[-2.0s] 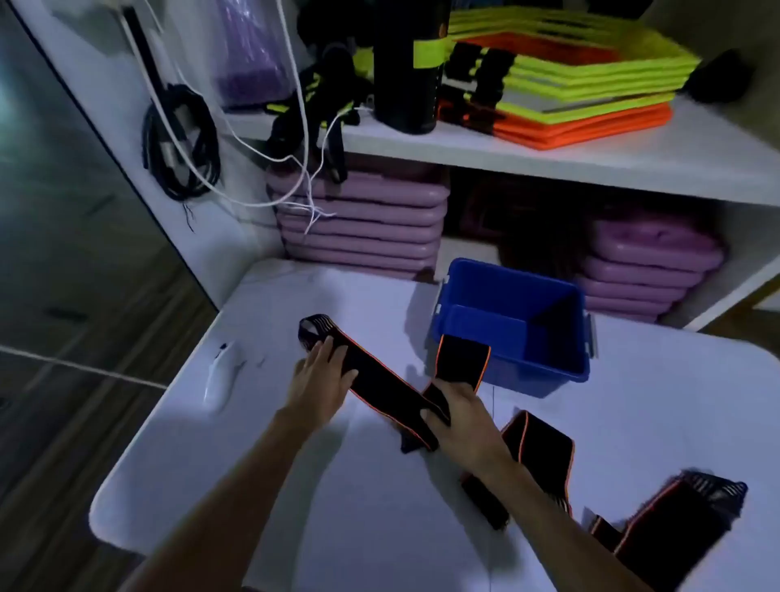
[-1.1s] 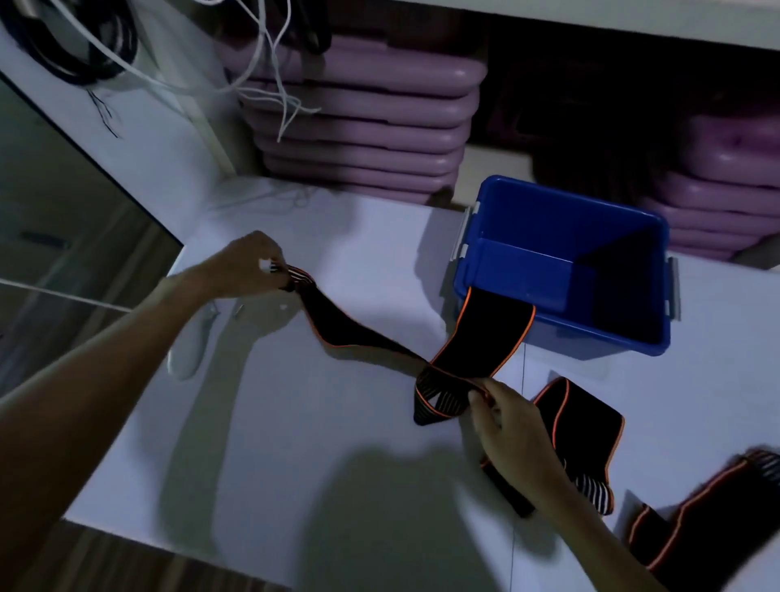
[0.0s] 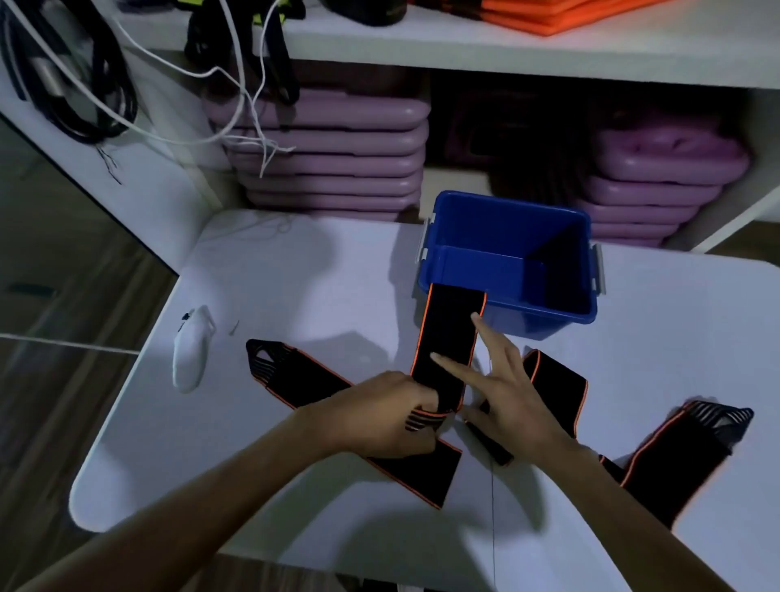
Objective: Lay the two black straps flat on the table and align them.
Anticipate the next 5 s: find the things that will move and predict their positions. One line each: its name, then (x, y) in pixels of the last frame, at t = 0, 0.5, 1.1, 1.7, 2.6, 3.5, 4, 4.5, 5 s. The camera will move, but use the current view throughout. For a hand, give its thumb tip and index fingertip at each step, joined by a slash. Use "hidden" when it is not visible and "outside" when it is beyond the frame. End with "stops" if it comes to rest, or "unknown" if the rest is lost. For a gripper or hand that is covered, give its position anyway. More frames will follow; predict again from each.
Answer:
black strap with orange edges: (446, 348) (379, 357) (343, 409) (337, 405) (347, 410) (351, 401) (328, 389) stops
left hand: (426, 428)/(414, 419) (260, 251)/(256, 262) (263, 325)/(259, 338) (259, 342)/(257, 341) (250, 354)/(253, 350) (266, 316)/(266, 307) (337, 411)/(326, 385) (369, 506)/(368, 473) (369, 503)/(364, 478)
right hand: (465, 409)/(435, 357) (444, 384)/(463, 401) (405, 427)/(409, 417) (387, 480)/(393, 431) (405, 472)/(403, 437) (402, 496)/(410, 441) (402, 510)/(381, 463) (406, 469)/(389, 458) (399, 475)/(383, 459)

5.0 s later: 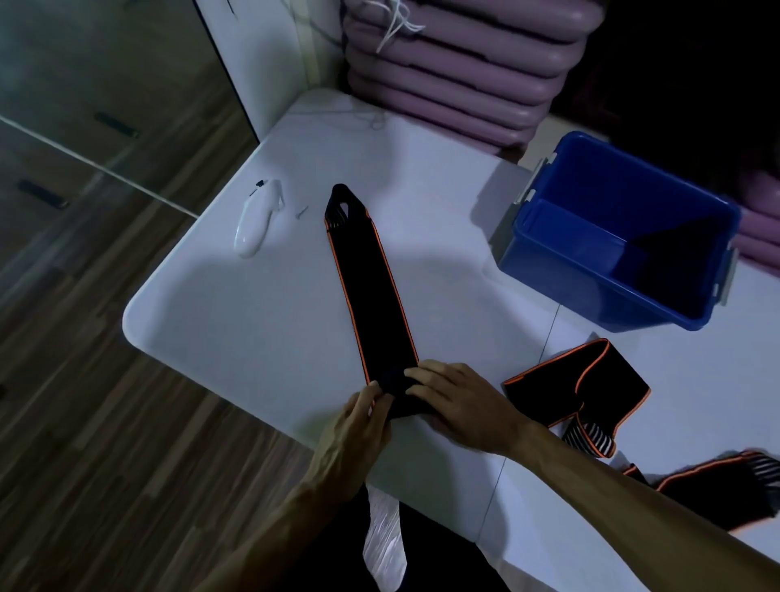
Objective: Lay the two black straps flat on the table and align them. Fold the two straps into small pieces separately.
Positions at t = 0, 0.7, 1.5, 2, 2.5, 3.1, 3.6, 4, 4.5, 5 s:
black strap with orange edges: (374, 300) (372, 291) (370, 281) (374, 291) (374, 267) (367, 261) (405, 243) stops
black strap with orange edges: (585, 391) (585, 391) (585, 391) (585, 391) (585, 391) (585, 391) (585, 391) (573, 382) (564, 375) (438, 363)
left hand: (387, 418)/(389, 394) (370, 356)/(368, 342) (360, 313)/(363, 306) (367, 371)/(359, 335) (358, 269)/(353, 265) (364, 302)/(351, 265) (385, 271)/(377, 233) (474, 374)/(492, 350) (662, 493)/(643, 489) (351, 296)/(352, 307)
right hand: (422, 405)/(410, 385) (408, 363)/(403, 344) (398, 310)/(392, 312) (395, 362)/(393, 321) (391, 267)/(392, 255) (386, 296)/(393, 260) (422, 273)/(439, 237) (565, 402)/(564, 378) (606, 491)/(649, 449) (499, 377)/(519, 400)

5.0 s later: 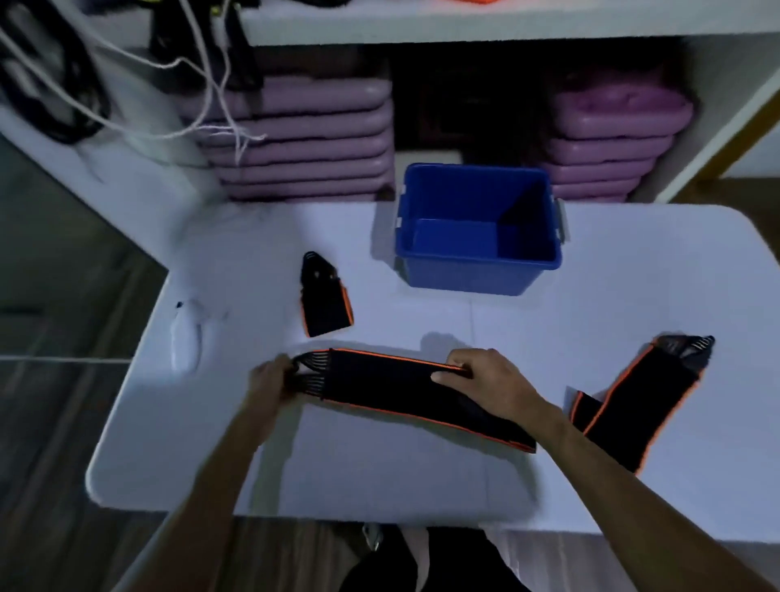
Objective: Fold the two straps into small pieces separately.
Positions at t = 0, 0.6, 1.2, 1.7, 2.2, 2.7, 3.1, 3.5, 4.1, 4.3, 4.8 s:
black strap with orange edges: (408, 388) (366, 411) (366, 411) (366, 411) (366, 411) hidden hidden hidden hidden hidden hidden
black strap with orange edges: (641, 400) (639, 382) (593, 404) (630, 340) (397, 394) (398, 405) (381, 406) (339, 400) (323, 399) stops
left hand: (291, 363)/(293, 372) (468, 342)/(478, 340) (702, 366)/(703, 349) (704, 254)/(716, 235) (292, 373)/(288, 363) (296, 397)/(297, 386) (265, 379)/(273, 372) (246, 356)/(241, 345) (393, 490)/(378, 457) (396, 497)/(376, 459) (381, 467)/(366, 454)
right hand: (435, 371)/(460, 382) (605, 393)/(604, 387) (703, 437)/(702, 426) (637, 371)/(634, 381) (456, 369)/(471, 379) (456, 443)/(458, 388) (459, 445)/(447, 402) (400, 479)/(390, 422) (420, 455)/(395, 440) (419, 451)/(392, 437) (400, 438)/(381, 431)

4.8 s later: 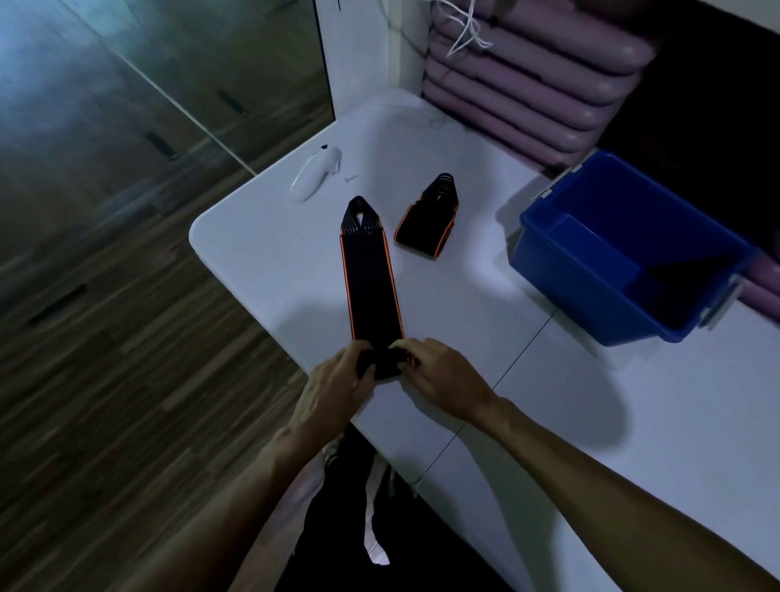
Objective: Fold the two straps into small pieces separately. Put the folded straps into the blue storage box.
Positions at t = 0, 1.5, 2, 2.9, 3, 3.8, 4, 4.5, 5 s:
black strap with orange edges: (370, 287) (397, 319) (395, 345) (398, 324) (401, 327) (408, 319) (409, 316) (510, 253) (579, 229)
left hand: (373, 367)/(370, 350) (376, 315)/(368, 318) (362, 396)/(383, 344) (390, 314)/(365, 322) (399, 318)/(386, 341) (402, 311)/(389, 304) (405, 310)/(389, 306) (503, 256)/(507, 217) (579, 165)/(595, 142)
right hand: (402, 362)/(393, 345) (408, 322)/(410, 309) (403, 405)/(414, 345) (408, 309)/(418, 329) (410, 313)/(418, 330) (423, 312)/(435, 328) (422, 314)/(428, 328) (519, 256)/(534, 243) (585, 238)/(586, 233)

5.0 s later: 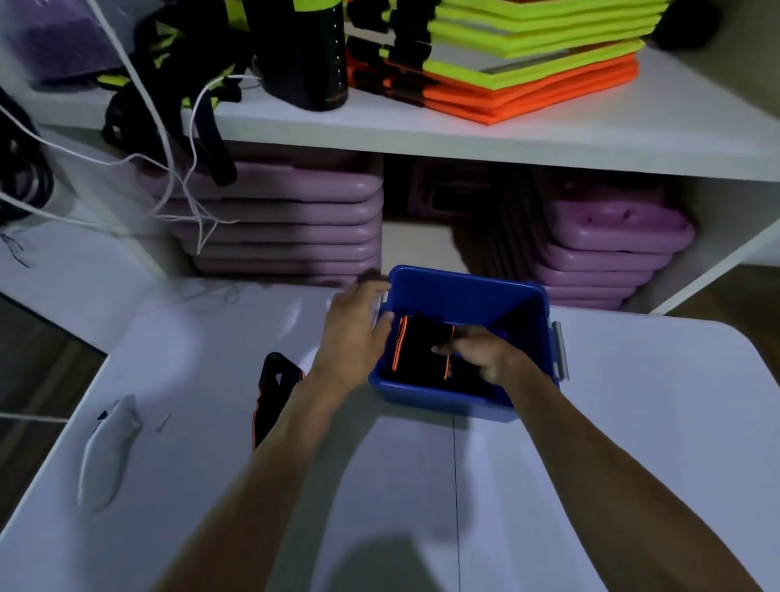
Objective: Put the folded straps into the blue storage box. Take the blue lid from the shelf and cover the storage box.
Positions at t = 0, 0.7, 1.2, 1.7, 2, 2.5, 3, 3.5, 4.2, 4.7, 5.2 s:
black strap with orange edges: (274, 397) (287, 412) (292, 437) (460, 318) (469, 359) (462, 354) hidden hidden hidden hidden hidden
black strap with orange edges: (423, 348) (409, 367) (409, 367) (409, 367) (409, 367) hidden hidden hidden hidden hidden hidden
left hand: (388, 313)/(387, 286) (279, 423)/(266, 428) (277, 445)/(269, 459) (461, 324)/(449, 308) (473, 364)/(453, 346) (451, 359)/(447, 343) outside unknown
right hand: (432, 352)/(430, 344) (297, 414)/(308, 395) (292, 445)/(296, 447) (480, 328)/(473, 315) (490, 368)/(486, 368) (485, 370)/(485, 373) outside unknown

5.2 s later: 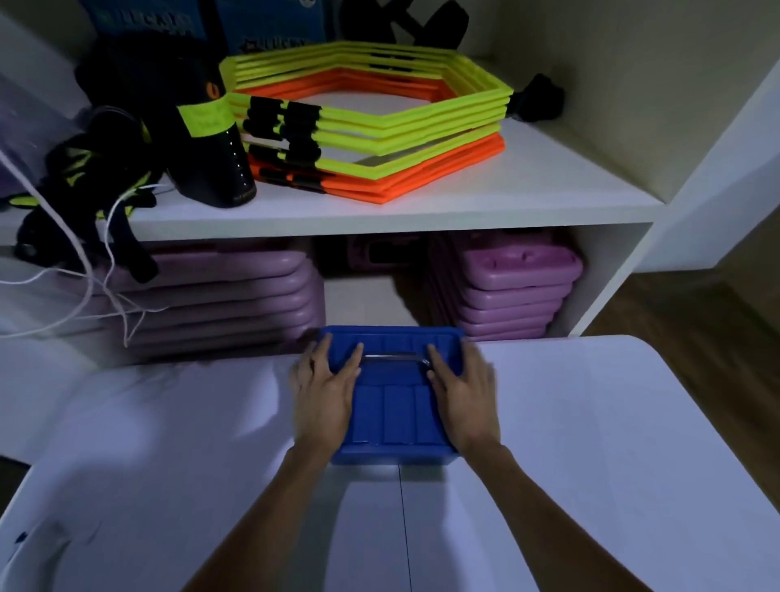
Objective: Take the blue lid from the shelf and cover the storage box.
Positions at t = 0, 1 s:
left hand: (356, 367)/(353, 341) (382, 380)/(346, 338)
right hand: (433, 374)/(438, 343) (416, 364)/(429, 333)

